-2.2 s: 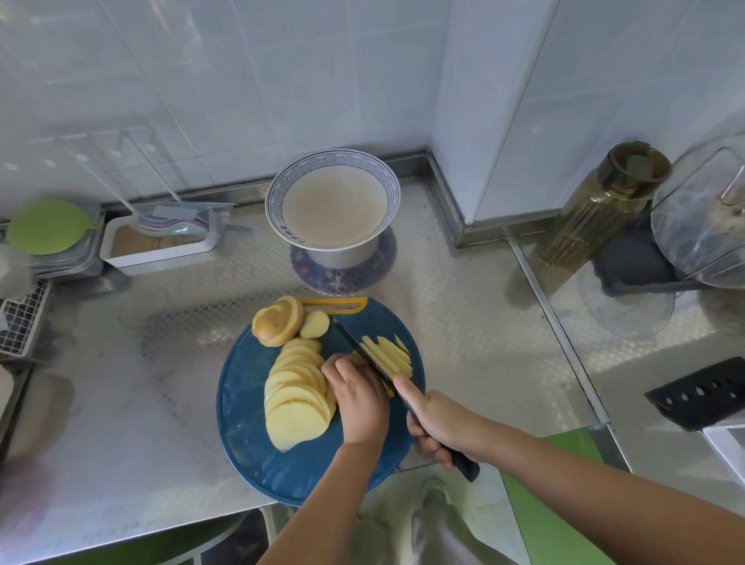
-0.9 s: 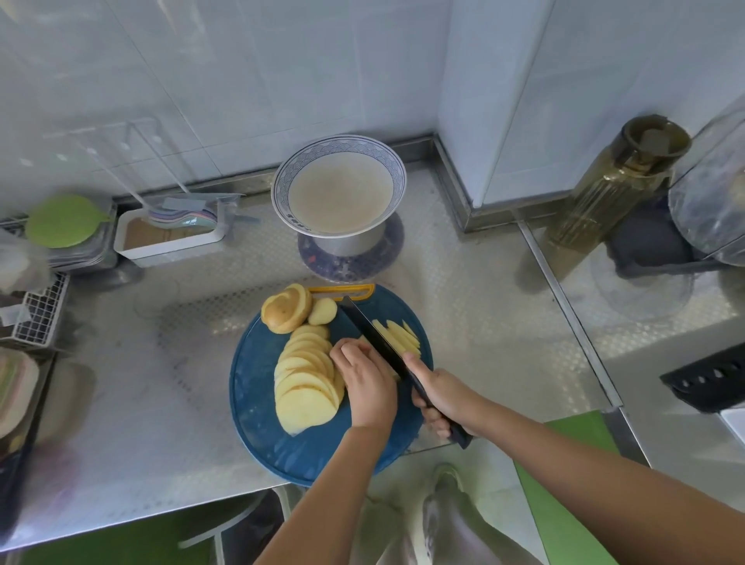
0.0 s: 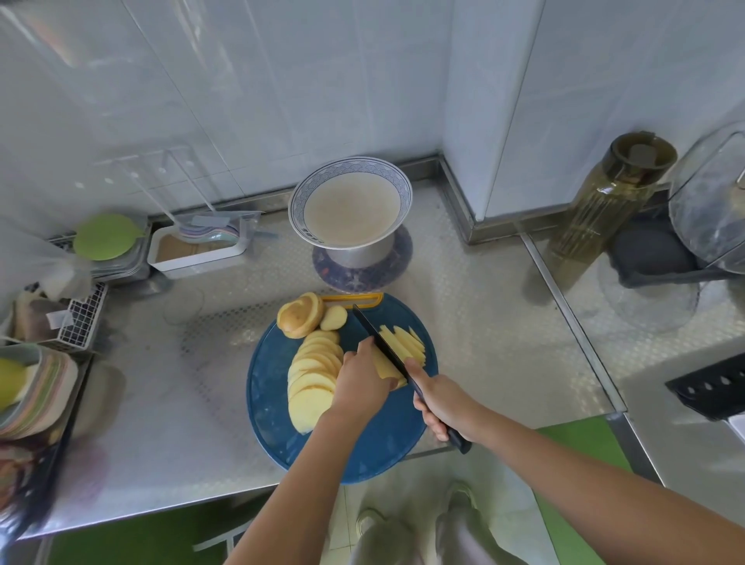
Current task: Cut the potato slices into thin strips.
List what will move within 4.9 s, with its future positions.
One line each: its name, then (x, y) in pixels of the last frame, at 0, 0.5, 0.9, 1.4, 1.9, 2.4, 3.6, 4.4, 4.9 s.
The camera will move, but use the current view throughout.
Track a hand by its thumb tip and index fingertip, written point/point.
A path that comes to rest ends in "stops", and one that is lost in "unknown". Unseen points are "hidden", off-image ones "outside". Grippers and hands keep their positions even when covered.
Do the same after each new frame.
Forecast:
left hand: (395, 376)/(370, 330) (389, 365)/(367, 330) (376, 357)/(356, 352) (376, 357)/(359, 359) (365, 356)/(357, 359) (369, 353)/(357, 351) (365, 348)/(358, 354) (363, 363)/(369, 368) (377, 367)/(361, 374)
right hand: (404, 358)/(426, 405) (406, 355)/(427, 405) (406, 357)/(428, 409) (405, 360)/(430, 413) (399, 356)/(428, 409) (403, 356)/(429, 409) (405, 378)/(430, 423) (401, 372)/(431, 416) (406, 364)/(427, 415)

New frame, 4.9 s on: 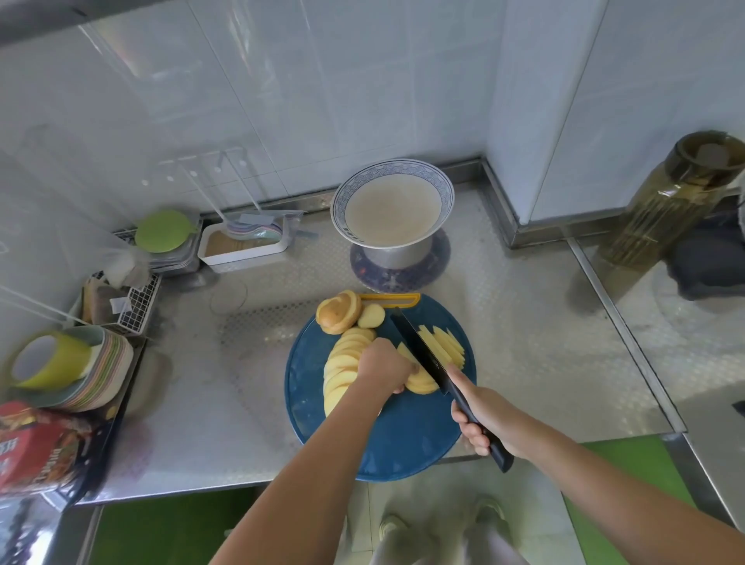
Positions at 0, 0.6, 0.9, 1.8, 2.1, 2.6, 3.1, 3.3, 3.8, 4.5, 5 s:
black kitchen knife: (448, 386) (456, 392) (455, 394) (452, 396) (452, 392) (448, 391) (441, 393) (439, 395) (443, 400) (450, 398) (443, 399)
left hand: (415, 367)/(399, 372) (415, 366)/(404, 384) (417, 366)/(406, 386) (414, 366)/(404, 381) (417, 367)/(407, 382) (415, 369)/(404, 380) (414, 368)/(406, 379) (414, 370)/(403, 377) (413, 374)/(403, 383) stops
right hand: (445, 364)/(467, 418) (452, 370)/(478, 426) (452, 373)/(477, 431) (446, 373)/(474, 434) (446, 370)/(474, 431) (441, 368)/(471, 427) (435, 374)/(463, 429) (431, 378)/(457, 433) (444, 382)/(463, 440) (448, 376)/(472, 437) (441, 381)/(467, 442)

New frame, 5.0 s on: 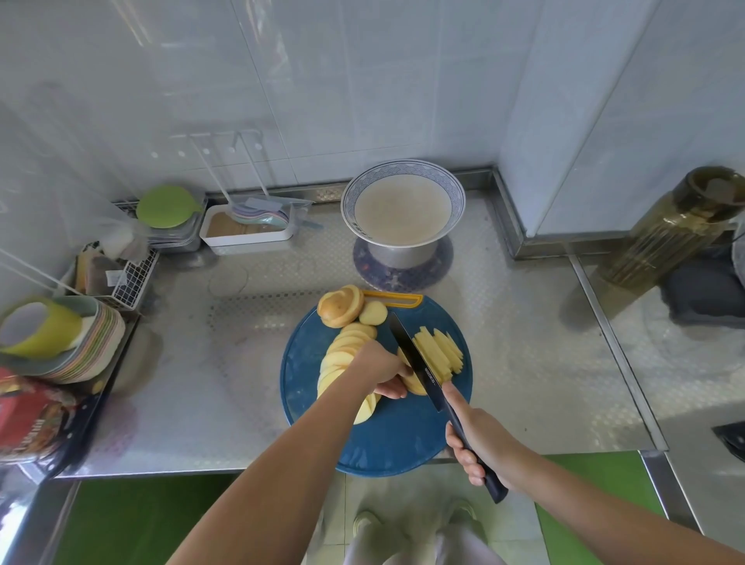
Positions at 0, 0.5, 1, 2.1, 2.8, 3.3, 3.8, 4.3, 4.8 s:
black kitchen knife: (442, 401) (445, 400) (444, 396) (436, 398) (429, 390) (433, 401) (434, 402) (424, 395) (426, 388)
right hand: (442, 383)/(463, 445) (445, 382)/(462, 444) (443, 378)/(461, 439) (434, 381)/(456, 444) (424, 371)/(450, 427) (428, 383)/(451, 442) (430, 382)/(451, 443) (418, 376)/(442, 427) (427, 372)/(443, 426)

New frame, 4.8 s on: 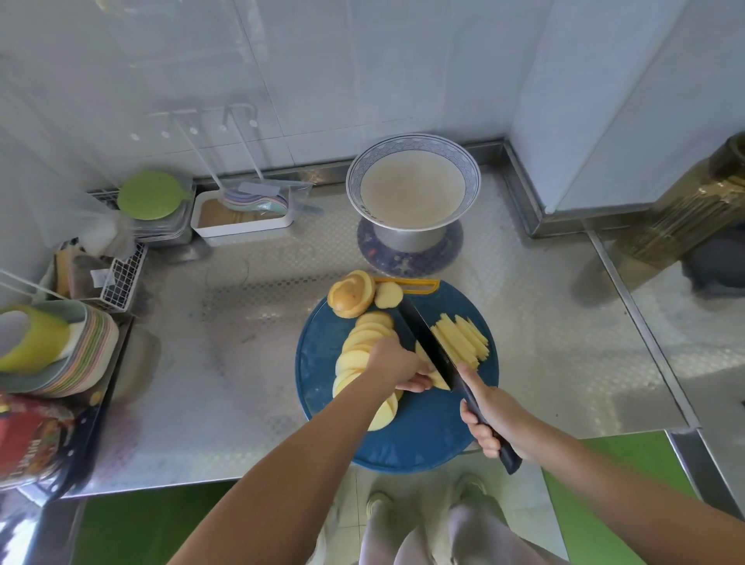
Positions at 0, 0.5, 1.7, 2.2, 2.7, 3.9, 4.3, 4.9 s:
black kitchen knife: (456, 381) (481, 397) (473, 400) (465, 398) (466, 403) (457, 400) (451, 390) (456, 384)
left hand: (431, 372)/(421, 372) (441, 362)/(427, 370) (428, 361)/(422, 371) (428, 358)/(423, 371) (427, 366)/(419, 373) (417, 368)/(421, 375) (422, 366)/(422, 375) (432, 373)/(434, 385)
right hand: (456, 363)/(478, 419) (481, 378)/(506, 441) (472, 383)/(498, 447) (464, 384)/(484, 449) (464, 391)/(484, 452) (453, 384)/(474, 443) (445, 373)/(468, 431) (455, 366)/(477, 425)

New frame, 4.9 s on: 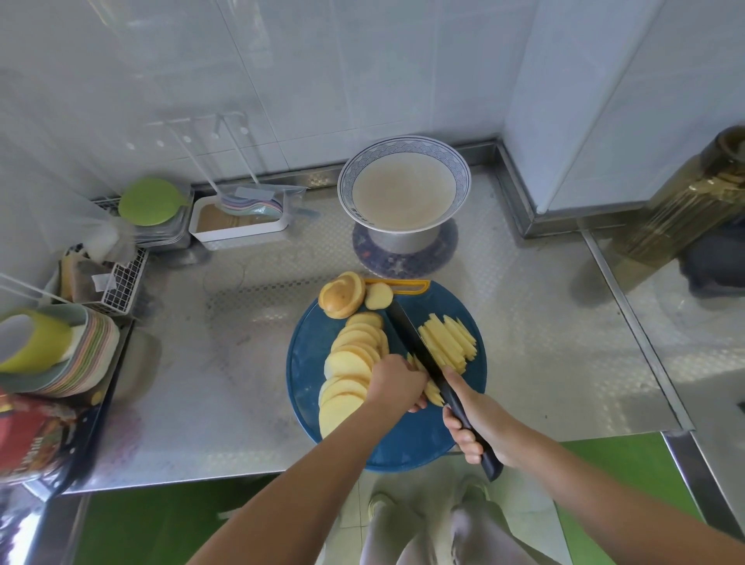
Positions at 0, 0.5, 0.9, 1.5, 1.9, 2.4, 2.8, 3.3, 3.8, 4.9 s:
black kitchen knife: (441, 384) (467, 384) (477, 381) (491, 387) (492, 387) (506, 347) (505, 345) (502, 345) (488, 345) (502, 350)
bunch of potato strips: (447, 344) (447, 344) (450, 352) (454, 353) (451, 354) (443, 354) (443, 355) (444, 357) (448, 367) (443, 344)
left hand: (420, 374)/(421, 386) (412, 353)/(416, 369) (438, 331)/(441, 313) (459, 381)/(455, 356) (444, 369)/(446, 358) (426, 340)/(428, 334) (428, 358)/(433, 335) (426, 357)/(427, 342) (457, 333)/(451, 334) (430, 347)/(403, 350)
right hand: (441, 367)/(461, 425) (463, 363)/(492, 425) (456, 378)/(513, 412) (462, 386)/(519, 405) (461, 383)/(518, 404) (496, 349)/(548, 382) (493, 347)/(541, 378) (490, 348)/(540, 379) (474, 348)/(527, 377) (493, 348)/(531, 389)

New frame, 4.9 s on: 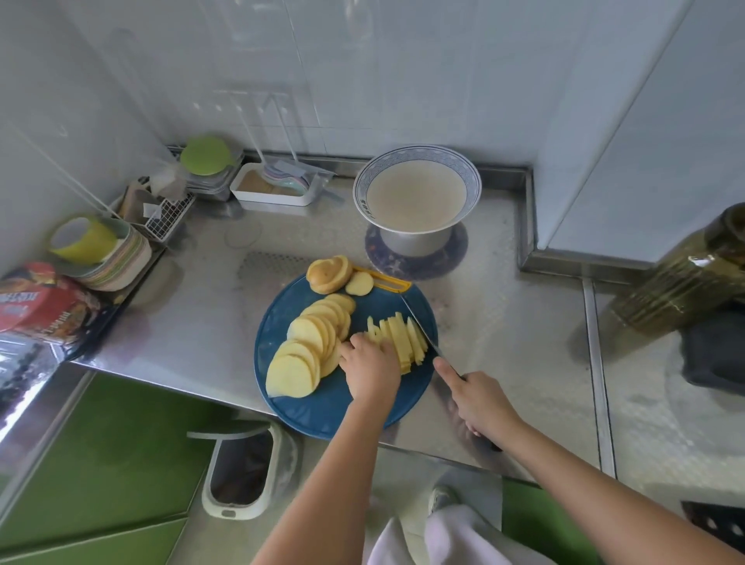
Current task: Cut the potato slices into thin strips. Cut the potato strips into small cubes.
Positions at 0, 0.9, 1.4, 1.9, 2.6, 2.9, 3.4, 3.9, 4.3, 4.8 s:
black kitchen knife: (443, 362) (464, 364) (462, 356) (438, 349) (437, 343) stops
bunch of potato strips: (397, 343) (396, 336) (396, 336) (380, 347) (380, 343) (373, 344) stops
left hand: (381, 340)/(360, 337) (428, 331)/(351, 331) (423, 341)/(355, 315) (357, 300)/(353, 318) (343, 332)/(343, 343) (375, 385)/(340, 353) (361, 376)/(335, 358) (344, 334)/(333, 318) (336, 320)/(351, 301) (347, 313)/(330, 314)
right hand: (435, 358)/(459, 408) (456, 352)/(478, 403) (457, 352)/(489, 400) (435, 348)/(470, 389) (432, 339)/(466, 377) (431, 337)/(464, 374) (429, 343)/(464, 377) stops

